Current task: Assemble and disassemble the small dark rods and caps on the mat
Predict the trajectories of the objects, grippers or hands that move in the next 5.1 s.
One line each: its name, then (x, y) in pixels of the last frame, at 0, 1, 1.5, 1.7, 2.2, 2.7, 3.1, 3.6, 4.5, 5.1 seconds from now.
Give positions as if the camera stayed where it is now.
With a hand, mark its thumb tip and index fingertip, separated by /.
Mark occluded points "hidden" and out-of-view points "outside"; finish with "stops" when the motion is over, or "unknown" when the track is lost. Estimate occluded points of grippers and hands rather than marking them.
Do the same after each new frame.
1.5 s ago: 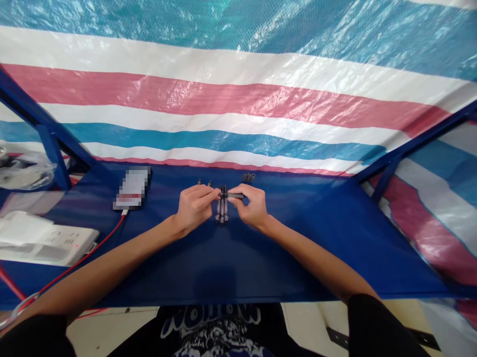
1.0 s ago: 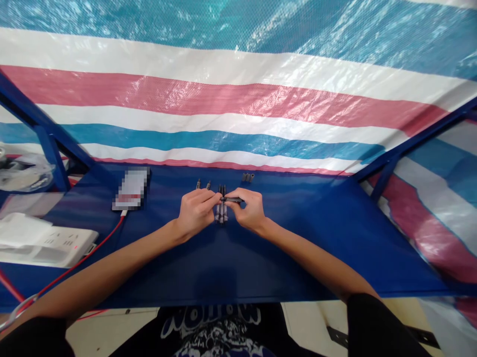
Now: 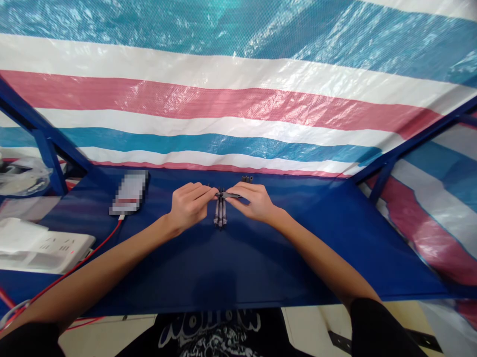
dark pen-like rod: (222, 194) (222, 191) (220, 195) (217, 190) (190, 198) hidden hidden hidden hidden hidden
dark pen-like rod: (217, 210) (217, 210) (217, 210) (217, 210) (217, 210) (217, 210) (220, 204) (213, 186) (212, 187) (218, 188)
small gray sleeve cap: (230, 195) (227, 191) (223, 195) (221, 190) (195, 188) hidden hidden hidden hidden hidden
small gray sleeve cap: (243, 178) (243, 178) (243, 178) (243, 178) (243, 178) (241, 179) (239, 180) (237, 181) (239, 185) (240, 188)
left hand: (214, 194)/(219, 194) (213, 190)/(217, 190) (214, 192)/(217, 193) (210, 190)/(212, 191) (195, 193)/(187, 197) (213, 194)/(206, 197) (219, 208)/(211, 213) (211, 192)/(205, 198) (208, 191)/(207, 191) (203, 187)/(210, 187)
right hand: (229, 198)/(224, 196) (227, 195)/(227, 194) (228, 199)/(230, 205) (229, 192)/(225, 192) (229, 196)/(228, 196) (233, 191)/(230, 186) (246, 181)/(241, 175) (242, 179)/(239, 181) (231, 195)/(226, 190) (242, 187)/(239, 187)

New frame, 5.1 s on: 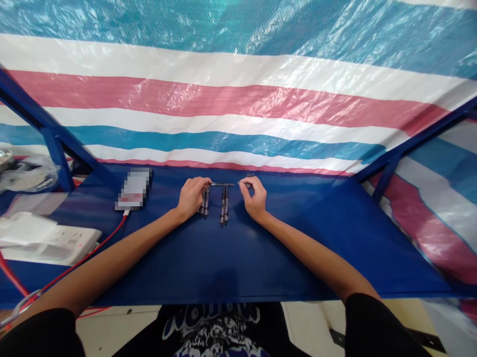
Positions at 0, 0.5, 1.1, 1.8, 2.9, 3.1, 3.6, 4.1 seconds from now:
dark pen-like rod: (219, 184) (222, 185) (223, 185) (222, 187) (222, 192) (222, 192) (222, 195) (222, 198)
small gray sleeve cap: (241, 184) (238, 185) (237, 185) (234, 188) (234, 192) (233, 193) (232, 197) hidden
left hand: (205, 184)/(212, 184) (204, 185)/(212, 185) (211, 186)/(215, 184) (210, 189)/(216, 186) (210, 191)/(216, 190) (210, 192)/(216, 191) (209, 195)/(217, 193) (209, 198)/(218, 196)
right hand: (243, 184)/(240, 184) (241, 188)/(239, 183) (237, 187)/(237, 184) (235, 190)/(232, 188) (233, 193)/(229, 192) (233, 194)/(230, 193) (231, 197)/(228, 197) (230, 200)/(225, 199)

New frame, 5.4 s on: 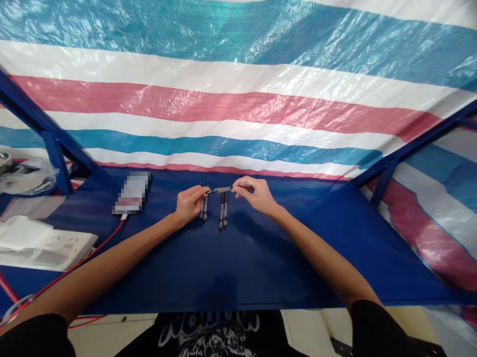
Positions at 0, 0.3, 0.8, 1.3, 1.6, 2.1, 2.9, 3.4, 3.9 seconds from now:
dark pen-like rod: (221, 189) (222, 192) (222, 193) (222, 193) (221, 194) (221, 194) (223, 199) (224, 202) (222, 196)
left hand: (204, 193)/(212, 192) (205, 194)/(213, 193) (203, 196)/(212, 193) (204, 197)/(213, 193) (204, 197)/(213, 194) (207, 196)/(214, 194) (210, 198)/(218, 197) (209, 202)/(219, 202) (213, 195)/(219, 195)
right hand: (235, 188)/(234, 188) (237, 190)/(233, 193) (235, 192)/(231, 192) (233, 194)/(229, 192) (232, 194)/(228, 193) (229, 196)/(227, 191) (228, 202)/(227, 201) (225, 205)/(225, 205) (228, 200)/(226, 197)

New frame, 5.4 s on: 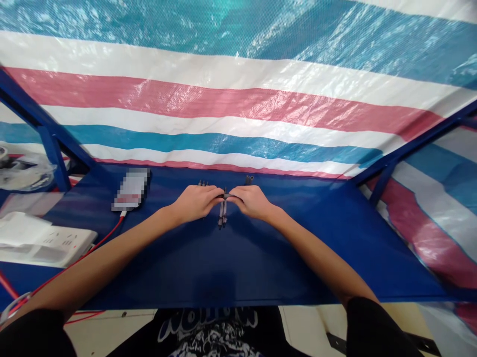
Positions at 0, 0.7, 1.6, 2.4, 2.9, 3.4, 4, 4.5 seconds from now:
dark pen-like rod: (224, 195) (221, 197) (220, 194) (220, 196) (198, 186) (194, 200) (195, 191) (195, 191)
dark pen-like rod: (221, 211) (221, 211) (221, 211) (221, 211) (221, 211) (221, 211) (221, 207) (220, 200)
small gray sleeve cap: hidden (226, 197) (224, 194) (224, 196) (204, 180) (196, 188) stops
left hand: (221, 198)/(222, 194) (219, 198)/(223, 196) (216, 194)/(219, 194) (217, 196)/(219, 197) (203, 183)/(197, 187) (200, 188)/(191, 193) (224, 209)/(214, 213) (219, 204)/(213, 209)
right hand: (227, 198)/(230, 200) (227, 201)/(232, 204) (227, 197)/(229, 197) (229, 199)/(232, 199) (233, 189)/(231, 189) (233, 193)/(231, 195) (248, 180)/(246, 176) (245, 177)/(244, 177)

